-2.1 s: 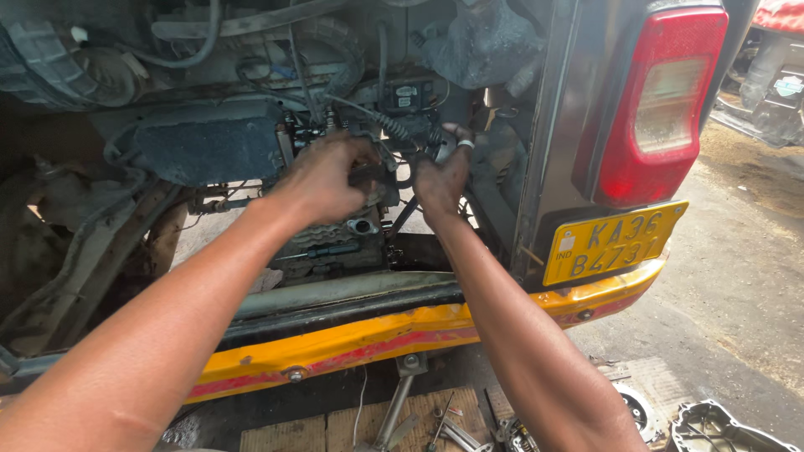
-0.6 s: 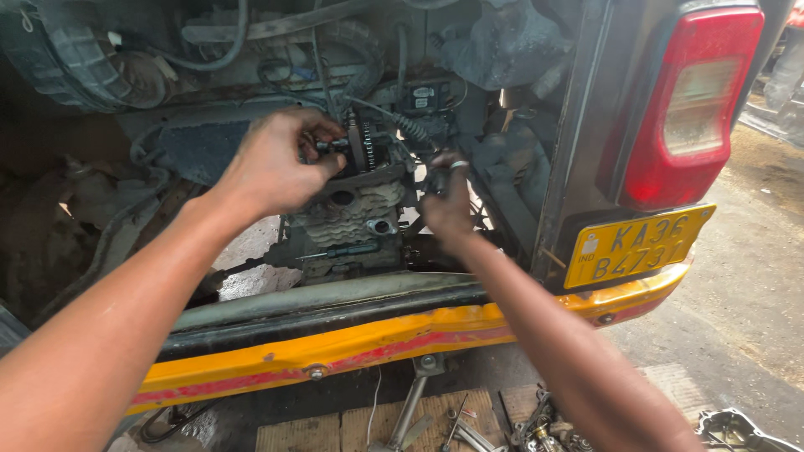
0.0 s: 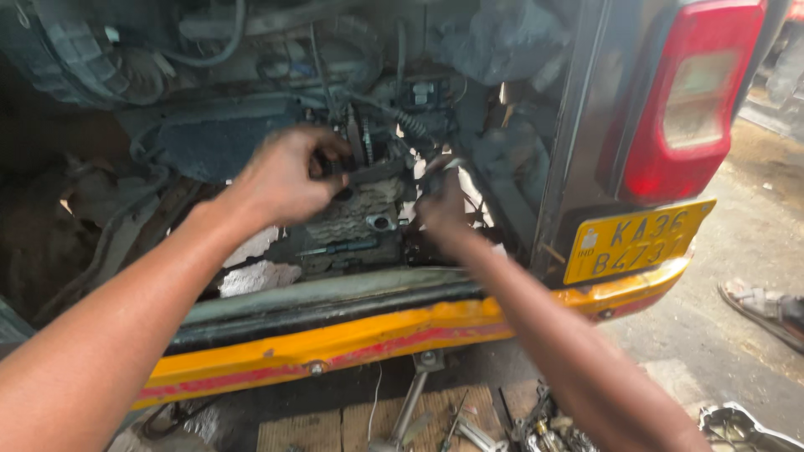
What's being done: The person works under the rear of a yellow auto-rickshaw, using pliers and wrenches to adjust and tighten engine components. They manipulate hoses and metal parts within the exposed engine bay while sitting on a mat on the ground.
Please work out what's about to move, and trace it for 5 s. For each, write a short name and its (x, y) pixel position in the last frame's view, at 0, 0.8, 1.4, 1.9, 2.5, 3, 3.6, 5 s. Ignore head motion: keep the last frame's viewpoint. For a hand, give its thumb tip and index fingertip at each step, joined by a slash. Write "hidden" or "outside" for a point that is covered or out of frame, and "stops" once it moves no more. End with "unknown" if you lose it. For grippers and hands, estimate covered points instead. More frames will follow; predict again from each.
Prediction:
clutch holder tool with round head and flat handle: (418, 216) (443, 206) (437, 219) (434, 220) (451, 217) (445, 213) (457, 194) (412, 179)
left hand: (343, 183)/(347, 157) (360, 187)/(362, 157) (366, 185)/(365, 157) (352, 177)/(354, 151) (352, 173)/(355, 148) (366, 172)/(368, 145) (377, 178)/(380, 148) (435, 268)/(445, 263)
right hand: (416, 207)/(426, 173) (470, 167)/(472, 136) (457, 182)/(452, 168) (448, 179)/(442, 168) (456, 176)/(450, 166) (439, 173)/(438, 167) (481, 149)/(482, 136) (408, 190)/(406, 165)

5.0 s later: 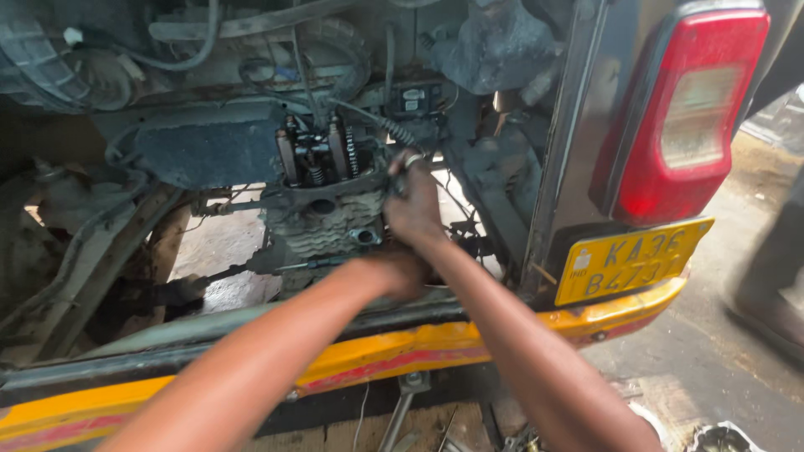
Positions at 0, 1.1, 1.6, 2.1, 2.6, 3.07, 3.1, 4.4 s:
clutch holder tool with round head and flat handle: (401, 188) (463, 163) (452, 223) (619, 274) (655, 408) (667, 411) (666, 411) hidden
small metal gear: hidden hidden hidden (478, 291) (565, 405) hidden hidden hidden
left hand: (424, 281)/(435, 275) (443, 257)/(449, 250) (419, 267)/(438, 249) (493, 260)/(501, 279) (592, 396)/(582, 398) (579, 382)/(571, 373) (579, 381)/(571, 372) (467, 218)/(449, 211)
right hand: (397, 199)/(394, 174) (456, 162)/(462, 144) (458, 205)/(468, 188) (693, 229)/(745, 174) (623, 358)/(624, 354) (617, 355)/(623, 361) (615, 355)/(619, 361) (451, 180)/(447, 189)

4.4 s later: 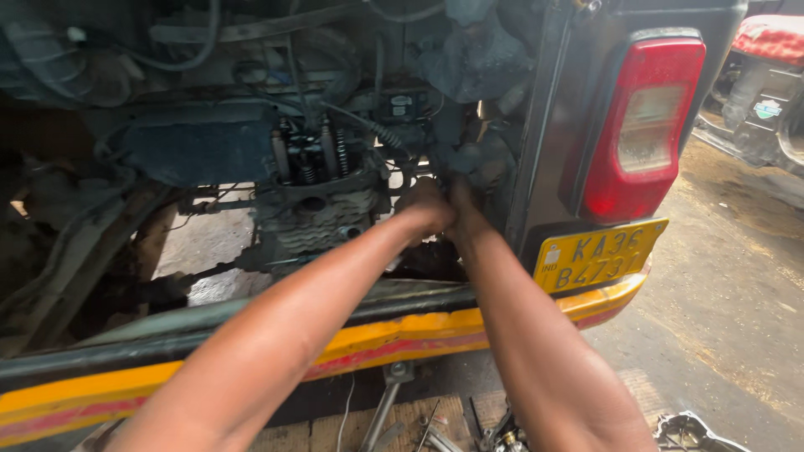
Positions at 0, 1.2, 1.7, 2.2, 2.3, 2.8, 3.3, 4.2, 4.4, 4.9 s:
clutch holder tool with round head and flat handle: hidden (423, 197) (427, 216) hidden hidden hidden hidden hidden hidden (434, 236)
left hand: (450, 215)/(433, 209) (428, 239)/(414, 222) (411, 264)/(406, 239) (382, 281)/(385, 270) (384, 279)/(386, 270) (385, 278)/(385, 269) (385, 278)/(384, 271) (392, 277)/(389, 264) (393, 278)/(389, 264) (447, 226)/(440, 222)
right hand: (435, 180)/(431, 189) (441, 165)/(430, 172) (447, 166)/(439, 167) (424, 178)/(442, 185) (420, 176)/(437, 183) (419, 179)/(427, 191) (419, 183)/(421, 197) (408, 184)/(415, 195) (405, 187)/(415, 196) (430, 163)/(437, 162)

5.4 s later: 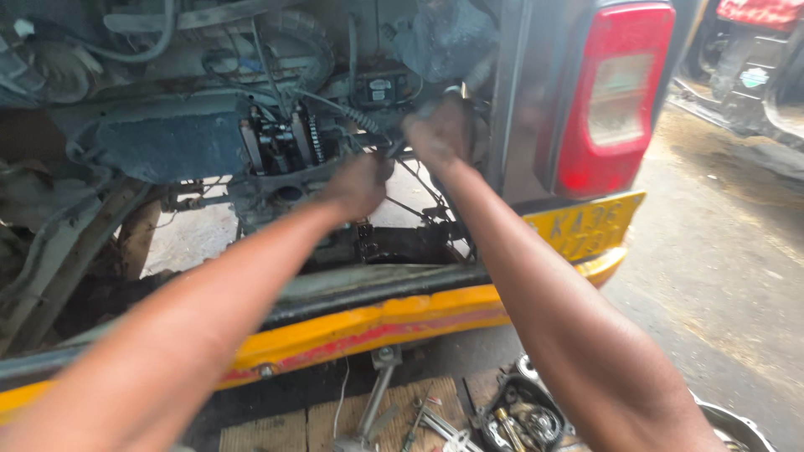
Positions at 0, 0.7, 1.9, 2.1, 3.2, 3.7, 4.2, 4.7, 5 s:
clutch holder tool with round head and flat handle: (396, 148) (372, 382) (423, 334) hidden hidden hidden hidden hidden hidden
left hand: (387, 173)/(384, 169) (345, 423)/(340, 413) (422, 392)/(415, 388) (411, 353)/(409, 369) (409, 338)/(395, 324) (404, 345)/(400, 334) (405, 344)/(397, 330) (402, 349)/(396, 337) (390, 370)/(380, 353)
right hand: (403, 119)/(433, 103) (433, 392)/(413, 357) (440, 349)/(443, 341) (425, 346)/(425, 333) (411, 365)/(415, 340) (425, 360)/(419, 329) (414, 358)/(413, 335) (418, 365)/(415, 338) (433, 335)/(422, 324)

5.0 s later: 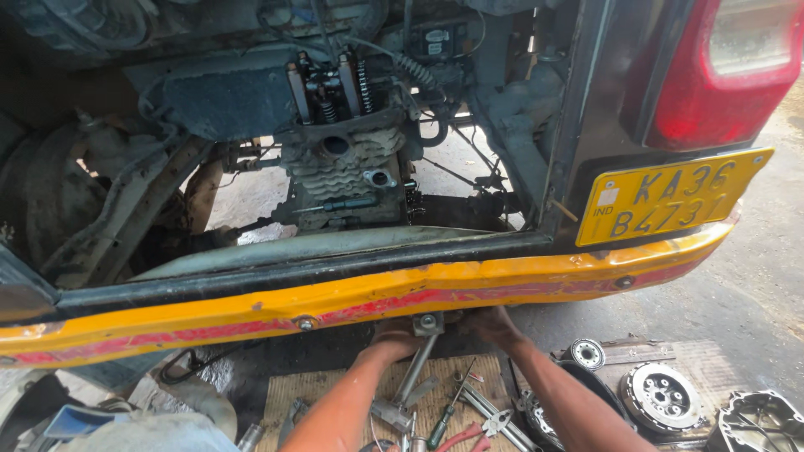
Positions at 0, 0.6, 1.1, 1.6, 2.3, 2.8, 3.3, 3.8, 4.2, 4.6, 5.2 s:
clutch holder tool with round head and flat handle: hidden hidden hidden hidden hidden hidden hidden (473, 348) (451, 377) (374, 344) (406, 374)
left hand: (429, 330)/(421, 313) (438, 325)/(432, 312) (432, 327)/(428, 305) (429, 318)/(421, 293) (392, 402)/(379, 380) (455, 195)/(446, 179) (441, 208)/(437, 201) (429, 206)/(429, 195) (427, 214)/(434, 201) (360, 270)/(367, 236) (346, 392)/(358, 381)
right hand: (477, 299)/(466, 288) (461, 313)/(463, 287) (453, 321)/(449, 298) (425, 328)/(428, 308) (456, 312)/(455, 292) (439, 310)/(442, 287) (422, 321)/(421, 303) (511, 359)/(507, 347) (516, 383)/(500, 365) (433, 362)/(442, 336) (430, 378)/(435, 373)

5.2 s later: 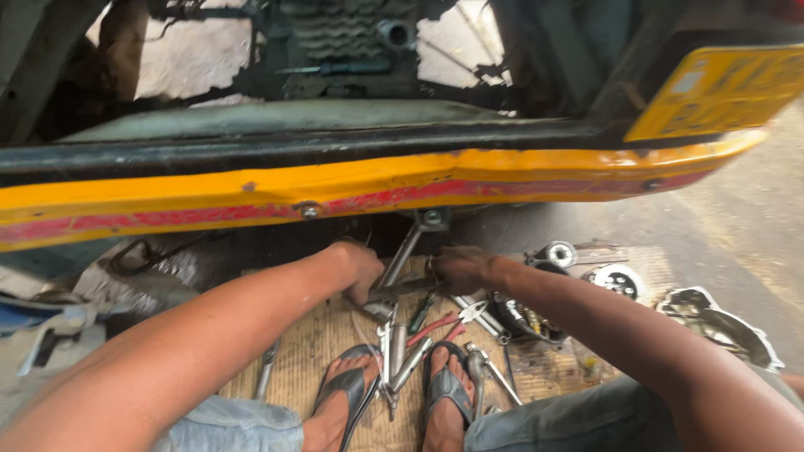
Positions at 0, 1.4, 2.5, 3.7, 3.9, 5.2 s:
left hand: (355, 302)/(364, 291) (367, 297)/(373, 289) outside outside outside (354, 324)/(364, 320)
right hand: (438, 290)/(441, 285) (426, 295)/(420, 296) outside outside outside (454, 285)/(444, 282)

